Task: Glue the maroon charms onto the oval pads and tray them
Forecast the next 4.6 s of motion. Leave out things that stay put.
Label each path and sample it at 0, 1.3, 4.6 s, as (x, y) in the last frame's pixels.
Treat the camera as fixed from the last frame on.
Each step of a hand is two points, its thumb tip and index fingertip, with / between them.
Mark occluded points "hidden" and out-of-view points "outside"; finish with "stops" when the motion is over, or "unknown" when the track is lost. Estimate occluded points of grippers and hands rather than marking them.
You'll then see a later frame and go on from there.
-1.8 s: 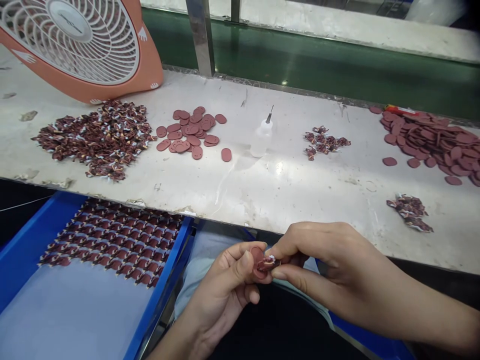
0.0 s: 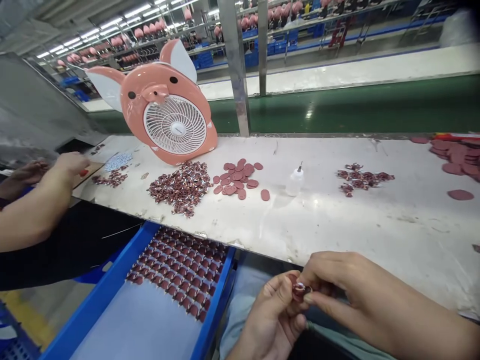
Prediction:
maroon oval pad: (297, 288) (288, 272) hidden
maroon and white charm: (301, 288) (294, 274) hidden
left hand: (290, 276)/(297, 279) (281, 269)/(289, 268) (148, 245)/(144, 239)
right hand: (313, 294)/(307, 303) (316, 283)/(302, 267) (317, 197)/(338, 168)

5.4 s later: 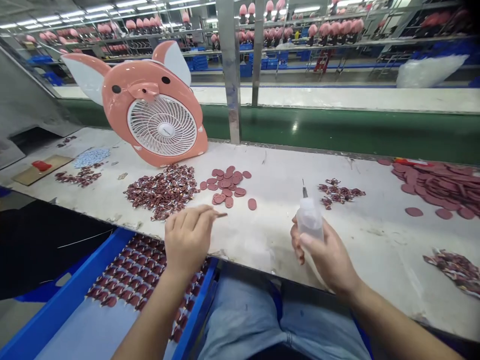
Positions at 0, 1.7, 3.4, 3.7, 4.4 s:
clear glue bottle with needle tip: (310, 222) hidden (378, 337) (375, 335) (388, 342)
maroon oval pad: (221, 214) (279, 307) (280, 305) (280, 304) (278, 299)
left hand: (213, 218)/(216, 216) (275, 311)/(278, 290) (280, 313)/(277, 289) (279, 313)/(279, 289) (279, 306)/(278, 284)

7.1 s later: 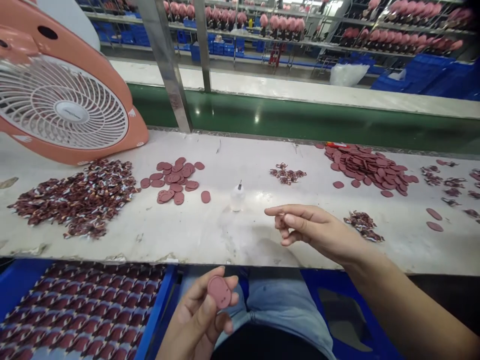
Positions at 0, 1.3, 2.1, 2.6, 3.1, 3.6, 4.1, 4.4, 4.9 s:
maroon oval pad: (219, 292) (221, 314) (225, 311) (225, 304) (227, 304) (228, 309) (233, 318) stops
maroon and white charm: (281, 216) (232, 304) (233, 307) (231, 300) (233, 303) (233, 309) (241, 329) (242, 338) (242, 338)
left hand: (220, 287)/(221, 271) (212, 313)/(226, 296) (217, 308)/(230, 293) (217, 299)/(232, 291) (219, 296)/(235, 291) (220, 302)/(234, 296) (224, 314)/(235, 302) (224, 321)/(233, 304) (226, 321)/(235, 305)
right hand: (283, 216)/(268, 216) (235, 315)/(225, 315) (233, 315)/(224, 318) (234, 306)/(223, 315) (237, 308)/(217, 318) (238, 313)/(226, 325) (241, 335)/(236, 346) (237, 341)/(231, 351) (242, 330)/(231, 348)

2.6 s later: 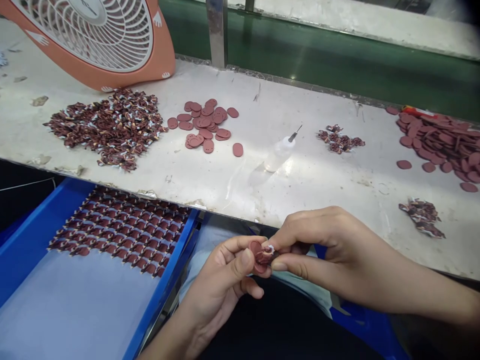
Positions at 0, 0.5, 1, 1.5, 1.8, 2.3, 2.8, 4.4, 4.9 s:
maroon oval pad: (258, 256) (259, 257) (260, 261) (265, 270) (266, 273) (267, 272) (252, 260) (85, 265) (91, 261)
maroon and white charm: (265, 254) (267, 258) (266, 263) (275, 282) (275, 289) (276, 290) (260, 263) (74, 269) (81, 265)
left hand: (254, 250)/(265, 246) (255, 248)/(267, 246) (256, 253)/(266, 251) (262, 265)/(269, 257) (263, 272)/(268, 258) (264, 273)/(270, 259) (245, 258)/(257, 250) (79, 265)/(75, 266) (87, 260)/(80, 260)
right hand: (274, 261)/(263, 267) (278, 263)/(260, 269) (279, 268)/(265, 277) (285, 290)/(280, 299) (282, 295)/(274, 302) (286, 286)/(274, 299) (272, 273)/(254, 257) unknown

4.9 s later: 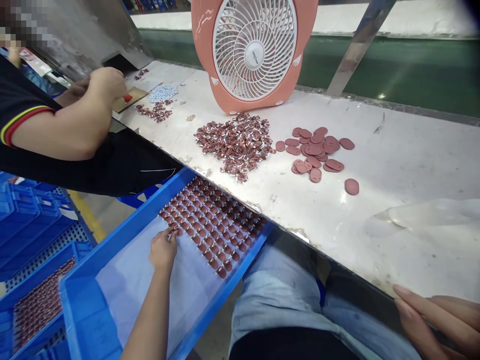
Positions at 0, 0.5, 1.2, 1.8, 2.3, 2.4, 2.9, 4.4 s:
clear glue bottle with needle tip: (435, 215) (435, 215) outside (460, 288) hidden hidden hidden hidden
maroon oval pad: (178, 232) (183, 232) (198, 233) stops
maroon and white charm: (173, 232) (179, 231) (194, 230) stops
maroon oval pad: hidden hidden (376, 229) (405, 304) (408, 315) (417, 324) (417, 325) (406, 319)
left hand: (178, 231)/(173, 229) (199, 208)/(186, 197) (350, 227)/(370, 224) (409, 319)/(388, 283) (402, 317)/(390, 289) (414, 331)/(397, 294) (423, 338)/(401, 298) (411, 335)/(393, 297)

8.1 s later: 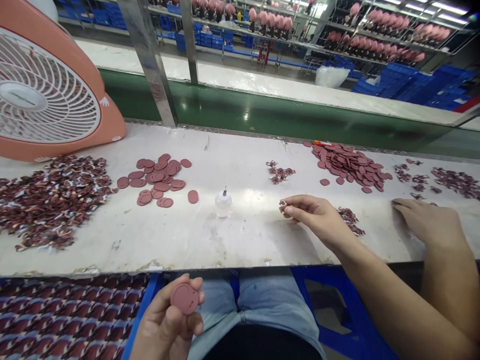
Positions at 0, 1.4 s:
maroon oval pad: (185, 298) (211, 322)
maroon and white charm: (284, 208) (218, 316)
left hand: (187, 299)/(186, 277) (204, 314)/(215, 318)
right hand: (281, 207)/(279, 205) (227, 319)/(218, 322)

